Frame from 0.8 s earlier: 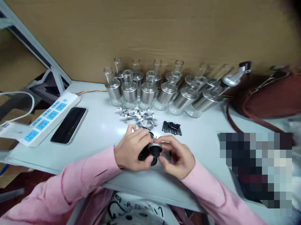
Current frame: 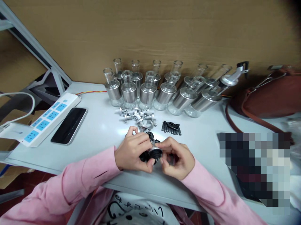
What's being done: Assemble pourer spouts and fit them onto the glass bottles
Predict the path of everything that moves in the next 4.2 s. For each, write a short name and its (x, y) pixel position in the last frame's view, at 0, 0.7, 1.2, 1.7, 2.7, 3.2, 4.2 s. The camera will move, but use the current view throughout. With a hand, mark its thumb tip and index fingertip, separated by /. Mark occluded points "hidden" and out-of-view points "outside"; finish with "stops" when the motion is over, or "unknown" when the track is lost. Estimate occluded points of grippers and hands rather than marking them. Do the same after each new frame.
silver pourer spout with black stopper: (155, 153) (163, 140) (162, 144) (156, 147) (149, 144) stops
black pourer lever: hidden hidden hidden hidden (171, 131) (168, 138) (157, 139)
left hand: (152, 157)/(148, 152) (122, 108)/(116, 98) (152, 148)/(152, 132) (153, 153)/(159, 149) (146, 150)/(155, 144) (146, 151)/(155, 146) (144, 154)/(154, 150)
right hand: (160, 159)/(156, 149) (169, 149)/(162, 142) (156, 149)/(168, 145) (182, 125)/(182, 125) (177, 130)/(176, 131) (173, 133)/(173, 135) (160, 140)/(156, 136)

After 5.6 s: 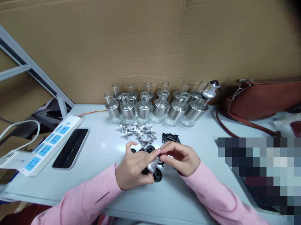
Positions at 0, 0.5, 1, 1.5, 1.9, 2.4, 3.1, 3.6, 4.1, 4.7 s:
silver pourer spout with black stopper: (152, 166) (152, 165) (150, 168) (151, 173) (151, 173) (153, 175) (196, 102) (217, 103) (174, 123) (183, 105)
black pourer lever: (160, 156) (159, 157) (158, 160) (160, 165) (159, 164) (163, 166) (197, 100) (221, 102) (179, 115) (193, 97)
glass bottle with steel sleeve: (176, 111) (176, 111) (176, 111) (176, 111) (176, 111) (176, 111) (175, 112) (180, 115) (158, 156) (157, 151)
left hand: (148, 167)/(161, 151) (147, 168)/(159, 151) (148, 171)/(157, 151) (148, 174)/(158, 156) (147, 174)/(158, 151) (148, 176)/(162, 157) (149, 168)/(158, 156) (151, 166)/(149, 148) (153, 174)/(170, 180) (156, 178)/(165, 174)
right hand: (160, 158)/(159, 156) (160, 159)/(161, 153) (161, 167)/(154, 160) (159, 175)/(152, 163) (158, 174)/(156, 166) (164, 170)/(155, 164) (185, 101)/(187, 97) (198, 98)/(201, 97) (160, 119)/(161, 118) (178, 100)/(187, 92)

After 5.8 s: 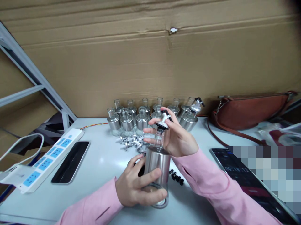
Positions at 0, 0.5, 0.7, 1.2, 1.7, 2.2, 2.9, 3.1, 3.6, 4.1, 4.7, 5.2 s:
silver pourer spout with black stopper: (163, 122) (160, 124) (163, 121) (184, 106) (177, 109) stops
black pourer lever: (166, 115) (161, 116) (165, 113) (188, 101) (180, 104) stops
glass bottle with steel sleeve: (157, 167) (157, 163) (159, 161) (175, 123) (170, 125) (170, 124) stops
bare silver pourer spout: hidden hidden hidden hidden hidden (147, 151) (147, 151) (148, 150) (147, 157) (153, 164) (161, 148) (156, 147)
left hand: (155, 186)/(164, 192) (157, 189)/(161, 181) (157, 192)/(163, 179) (153, 184)/(154, 165) (136, 147)/(143, 162) (134, 143)/(134, 154) (144, 153)/(147, 150) (144, 153)/(145, 152) (145, 161)/(147, 162) (145, 167)/(148, 169) (136, 151)/(138, 153) (139, 153)/(139, 139)
right hand: (164, 118)/(163, 109) (161, 119)/(157, 111) (166, 124)/(159, 106) (177, 111)/(181, 99) (170, 115)/(179, 95) (171, 115)/(172, 104) (167, 142)/(165, 136) (167, 143)/(164, 137) (162, 151)/(159, 150) (155, 167)/(153, 159) (164, 144)/(165, 146) (156, 149)/(159, 150)

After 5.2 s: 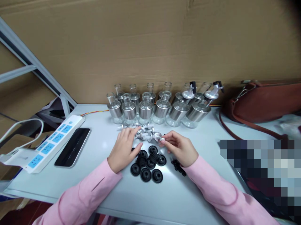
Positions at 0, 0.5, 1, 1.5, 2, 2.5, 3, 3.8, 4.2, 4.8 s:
bare silver pourer spout: (159, 137) (159, 136) (160, 137) (162, 139) (160, 139) (159, 148) (159, 153) (158, 155) stops
small black spout cap: hidden hidden hidden hidden hidden hidden hidden hidden (171, 163) (167, 149)
left hand: (141, 142)/(141, 128) (138, 140)/(136, 124) (129, 140)/(135, 126) (139, 143)/(144, 139) (135, 139)/(137, 134) (153, 160)/(155, 147) (155, 162)/(156, 153) (155, 162)/(157, 154) stops
right hand: (159, 140)/(163, 141) (161, 138)/(165, 139) (163, 138)/(166, 139) (168, 137)/(168, 139) (163, 140)/(165, 140) (163, 143)/(161, 146) (164, 151)/(162, 151) (168, 155)/(170, 156) (171, 164)/(174, 163) (168, 150)/(169, 149)

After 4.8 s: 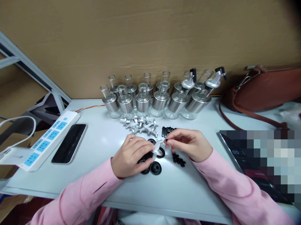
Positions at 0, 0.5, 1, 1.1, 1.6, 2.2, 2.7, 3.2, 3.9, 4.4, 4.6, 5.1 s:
bare silver pourer spout: (157, 149) (157, 149) (158, 150) (158, 150) (159, 150) (160, 151) (159, 150) (159, 148) (169, 146) (167, 149) (168, 149) (166, 151)
round black stopper: hidden hidden hidden hidden hidden hidden hidden hidden (149, 151) (147, 149) (143, 140) (146, 144)
left hand: (152, 156)/(155, 149) (152, 156)/(156, 149) (154, 157)/(158, 149) (154, 157)/(157, 149) (152, 156)/(158, 149) (153, 157)/(158, 151) (153, 157)/(158, 149) (152, 157)/(157, 143) (151, 155)/(156, 148) (152, 154)/(151, 143) (144, 143)/(146, 138) (149, 146)/(150, 137)
right hand: (167, 143)/(167, 141) (164, 143)/(165, 137) (164, 143)/(166, 135) (165, 145)/(164, 135) (170, 145)/(160, 131) (169, 144)/(165, 134) (167, 142)/(158, 145) (168, 139)/(158, 141) (164, 133)/(166, 141) (164, 137)/(164, 144) (165, 137)/(165, 143) (163, 140)/(162, 147)

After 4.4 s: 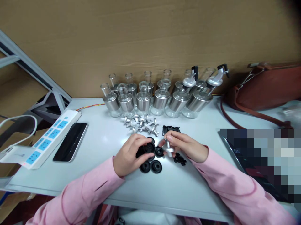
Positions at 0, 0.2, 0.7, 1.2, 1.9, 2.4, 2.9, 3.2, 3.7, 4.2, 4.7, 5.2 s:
bare silver pourer spout: (168, 148) (169, 147) (167, 150) (167, 146) (169, 150) (171, 148) (171, 136) (163, 142) (164, 142) (163, 144) (163, 144) (163, 146)
round black stopper: (148, 148) (143, 139) (147, 142) (149, 144) (154, 149) (156, 150) stops
left hand: (153, 153)/(152, 142) (145, 142)/(147, 137) (149, 145)/(151, 136) (152, 148)/(153, 140) (149, 150)/(155, 145) (153, 153)/(155, 149) (151, 151)/(153, 148) (152, 152)/(153, 149) (152, 152)/(153, 148) (151, 153)/(153, 150) stops
right hand: (164, 135)/(165, 143) (165, 136)/(166, 142) (164, 138)/(163, 145) (166, 136)/(163, 143) (173, 144)/(165, 146) (175, 139)/(167, 144) (182, 127)/(171, 130) (175, 136)/(166, 136) (175, 138)/(165, 137) (175, 139)/(165, 138) (175, 139)/(165, 138) (173, 140)/(164, 140)

